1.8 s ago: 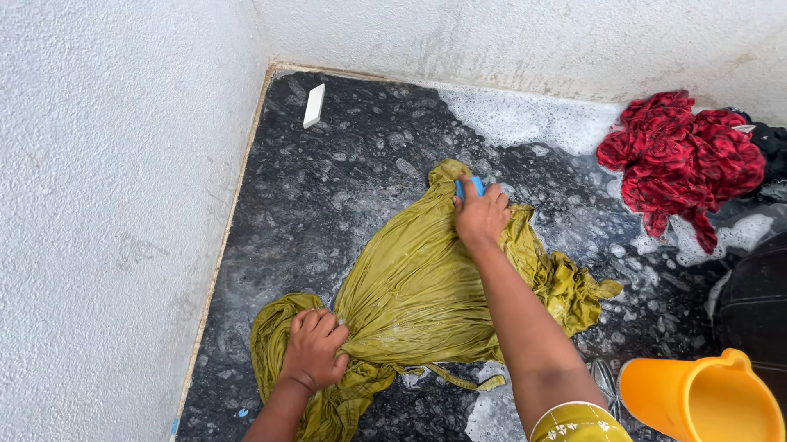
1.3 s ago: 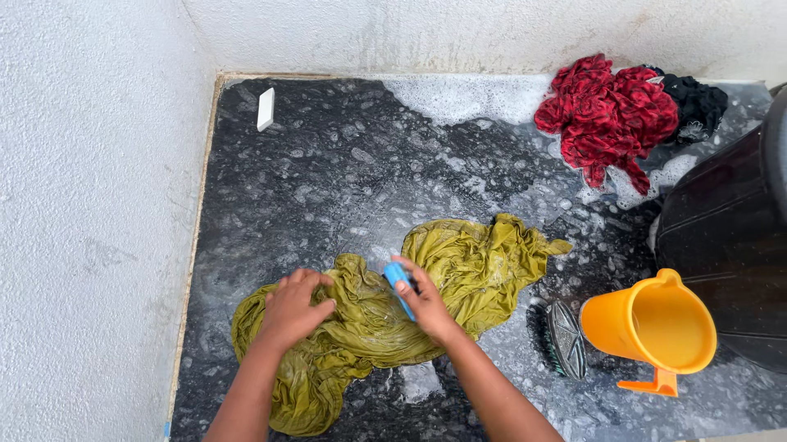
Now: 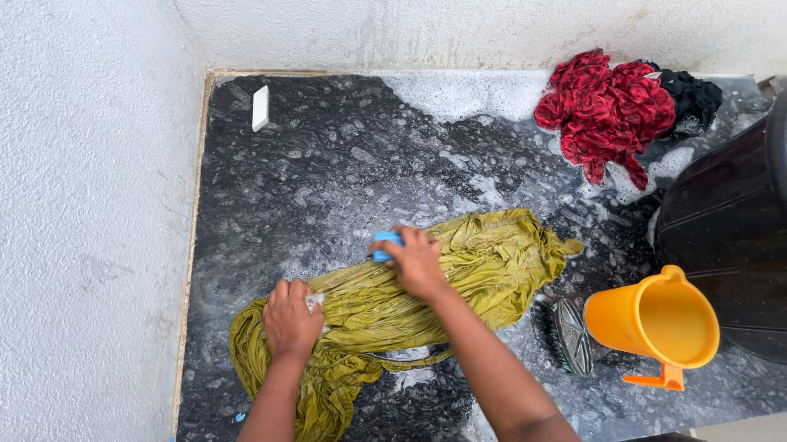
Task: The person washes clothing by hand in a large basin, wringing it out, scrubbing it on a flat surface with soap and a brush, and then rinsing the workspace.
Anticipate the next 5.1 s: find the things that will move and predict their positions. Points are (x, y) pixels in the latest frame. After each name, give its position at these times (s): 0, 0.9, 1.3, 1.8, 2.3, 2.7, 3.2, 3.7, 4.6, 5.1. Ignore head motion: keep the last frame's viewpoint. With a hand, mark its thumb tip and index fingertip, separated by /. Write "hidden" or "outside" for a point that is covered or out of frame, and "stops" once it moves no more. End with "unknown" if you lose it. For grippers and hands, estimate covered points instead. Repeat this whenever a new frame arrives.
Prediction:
olive green garment: (393, 301) (373, 311) (374, 311) (373, 310) (373, 311) (337, 329) (328, 336) (356, 312) (390, 218) (391, 227)
blue soap bar: (387, 246) (408, 238) (445, 229) (519, 218) (578, 226) (594, 245) stops
dark oval scrub brush: (571, 336) (571, 336) (571, 336) (571, 336) (571, 336) (571, 336) (571, 336) (571, 336) (558, 319) (384, 335)
left hand: (313, 306)/(305, 297) (327, 301)/(324, 289) (324, 302)/(312, 293) (323, 301)/(310, 290) (320, 299)/(309, 289) (378, 281)/(368, 254) (414, 258)/(416, 245) (340, 298)/(316, 250) (413, 335)/(410, 297) (356, 385)/(354, 377)
right hand: (390, 262)/(369, 253) (403, 254)/(385, 240) (438, 244)/(426, 230) (511, 232)/(505, 214) (560, 236)/(570, 215) (412, 257)/(413, 238) (420, 232)/(420, 239) (423, 293)/(431, 248) (535, 344)/(548, 291) (391, 360)/(373, 330)

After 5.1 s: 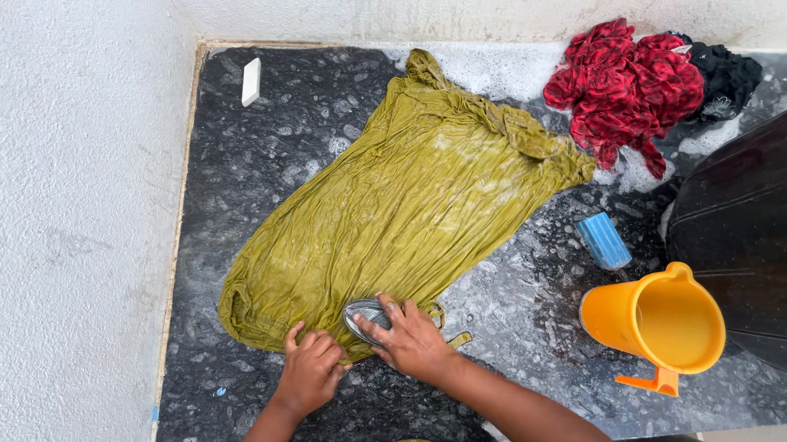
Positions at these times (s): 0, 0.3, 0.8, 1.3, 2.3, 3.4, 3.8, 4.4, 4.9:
olive green garment: (387, 209) (387, 209) (381, 205) (399, 202) (401, 197) (405, 202) (398, 213) (396, 204) (417, 214)
dark oval scrub brush: (368, 320) (539, 188) (481, 230) (322, 316) (446, 144) (306, 170) (381, 202) (418, 241) (421, 320)
left hand: (343, 367)/(341, 359) (344, 347)/(331, 349) (313, 333)/(275, 319) (295, 336)/(275, 320) (287, 330)/(262, 311) (285, 336)/(260, 305) (285, 332)/(272, 306) (281, 310)/(276, 300) (388, 175)/(365, 136)
right hand: (378, 344)/(362, 313) (518, 201)/(534, 176) (469, 243)/(476, 214) (332, 333)/(319, 304) (436, 157)/(448, 128) (323, 189)/(315, 162) (384, 220)/(390, 187) (407, 252)/(410, 215) (407, 333)/(411, 294)

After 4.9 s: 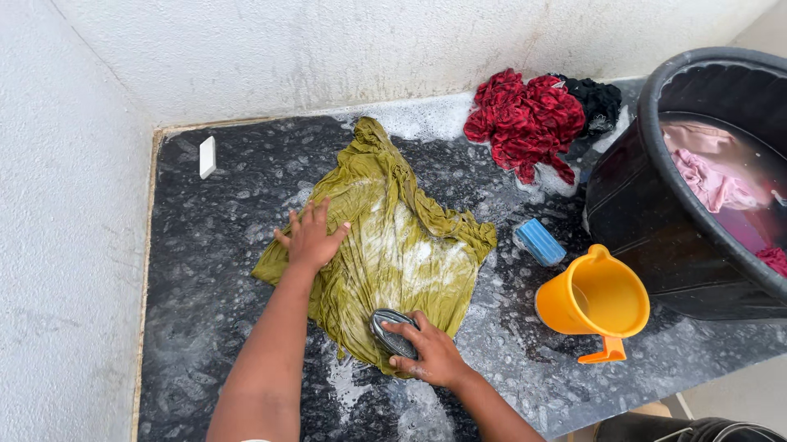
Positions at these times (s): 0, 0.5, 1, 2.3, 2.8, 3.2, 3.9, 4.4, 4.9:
olive green garment: (381, 252) (361, 298) (352, 328) (365, 316) (359, 328) (348, 353) (355, 362) (390, 204) (373, 259)
dark oval scrub brush: (395, 333) (402, 309) (401, 266) (488, 288) (503, 316) stops
left hand: (350, 222)/(325, 193) (356, 376)/(350, 364) (326, 395)/(317, 377) (331, 391)/(320, 383) (329, 393)/(318, 388) (322, 382)/(315, 374) (249, 359)/(243, 333) (221, 284)/(245, 276) (330, 361)/(312, 320)
right hand: (391, 361)/(388, 325) (392, 335)/(402, 304) (397, 288)/(410, 260) (482, 299)/(508, 275) (377, 228)/(411, 198) (373, 272)/(376, 247) (416, 272)/(408, 249) (493, 134)/(513, 109) (488, 322)/(499, 281)

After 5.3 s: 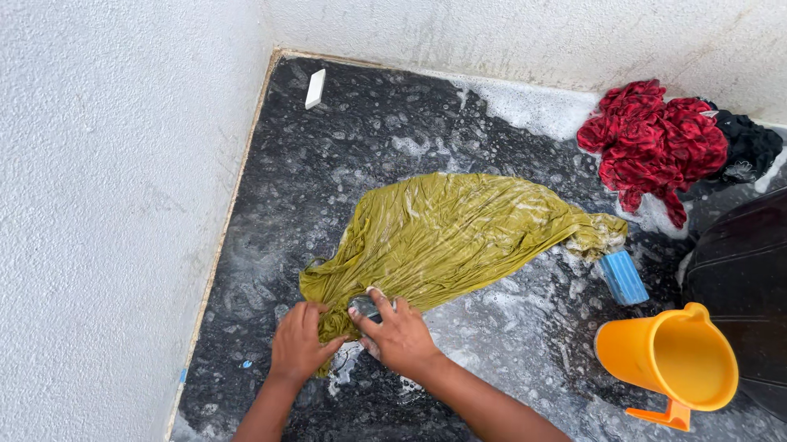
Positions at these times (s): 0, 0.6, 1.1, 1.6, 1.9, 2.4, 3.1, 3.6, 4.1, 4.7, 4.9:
olive green garment: (449, 239) (458, 247) (459, 246) (443, 259) (455, 253) (436, 266) (430, 248) (385, 255) (453, 173) (435, 242) (426, 257)
dark oval scrub brush: (366, 313) (326, 301) (345, 266) (491, 201) (379, 301) (478, 312) (572, 353) (572, 353) (572, 353) (574, 334) (519, 301)
left hand: (341, 342)/(324, 308) (328, 340)/(303, 313) (325, 339)/(309, 322) (324, 341)/(310, 322) (317, 341)/(306, 321) (267, 277)/(255, 278) (379, 256)/(379, 253) (297, 262)/(298, 232) (324, 252)/(330, 227) (421, 236)/(400, 200) (420, 333)/(419, 280)
right hand: (372, 337)/(363, 310) (336, 329)/(319, 296) (343, 292)/(337, 261) (475, 212)/(487, 187) (369, 327)/(364, 296) (459, 331)/(471, 289) (541, 290)/(581, 246) (472, 240)/(483, 209) (570, 202)/(589, 178) (550, 341)/(579, 311) (500, 315)/(520, 290)

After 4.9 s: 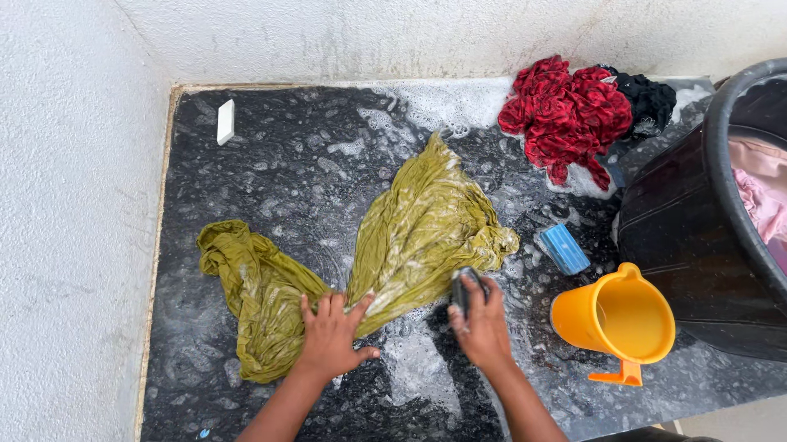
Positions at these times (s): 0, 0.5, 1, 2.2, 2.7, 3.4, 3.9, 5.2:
olive green garment: (369, 270) (353, 294) (360, 293) (369, 290) (373, 290) (335, 301) (357, 295) (381, 281)
dark oval scrub brush: (466, 293) (447, 233) (449, 212) (399, 262) (524, 294) (524, 324) stops
left hand: (379, 349)/(367, 295) (325, 376)/(322, 351) (326, 375)/(325, 348) (327, 372)/(322, 349) (327, 370)/(321, 348) (297, 266)/(253, 270) (344, 292)/(328, 282) (356, 277)/(333, 239)
right hand: (455, 309)/(468, 279) (432, 245)/(441, 222) (435, 222)/(447, 197) (388, 283)/(388, 252) (510, 299)/(532, 268) (319, 265)/(358, 229) (351, 301)/(350, 294) (422, 258)/(455, 261)

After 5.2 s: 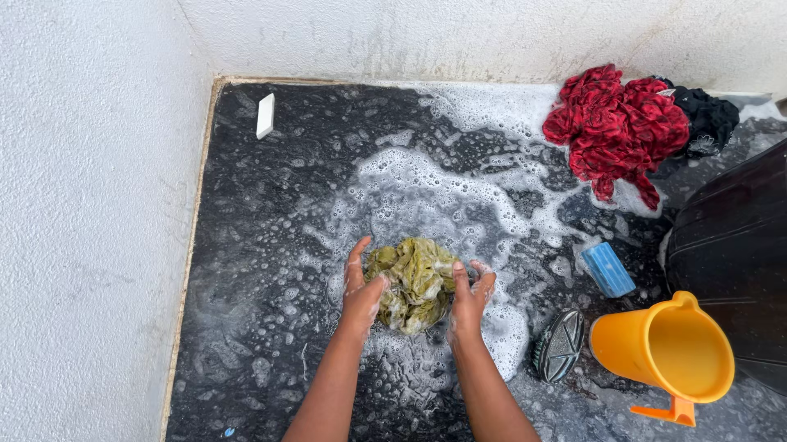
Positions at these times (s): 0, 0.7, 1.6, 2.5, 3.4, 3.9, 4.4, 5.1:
olive green garment: (412, 285) (411, 281) (407, 294) (407, 287) (616, 101) (601, 112) stops
left hand: (390, 279)/(370, 238) (401, 273)/(396, 244) (419, 285)/(408, 272) (415, 244)/(408, 241) (355, 313)/(351, 298) (297, 307)/(287, 291) (305, 327)/(276, 297) (317, 329)/(280, 299)
right hand: (457, 265)/(489, 270) (420, 274)/(449, 243) (409, 300)/(415, 274) (401, 299)/(413, 251) (632, 167)/(646, 144) (379, 418)/(358, 376) (314, 416)/(307, 367) (279, 323)/(256, 284)

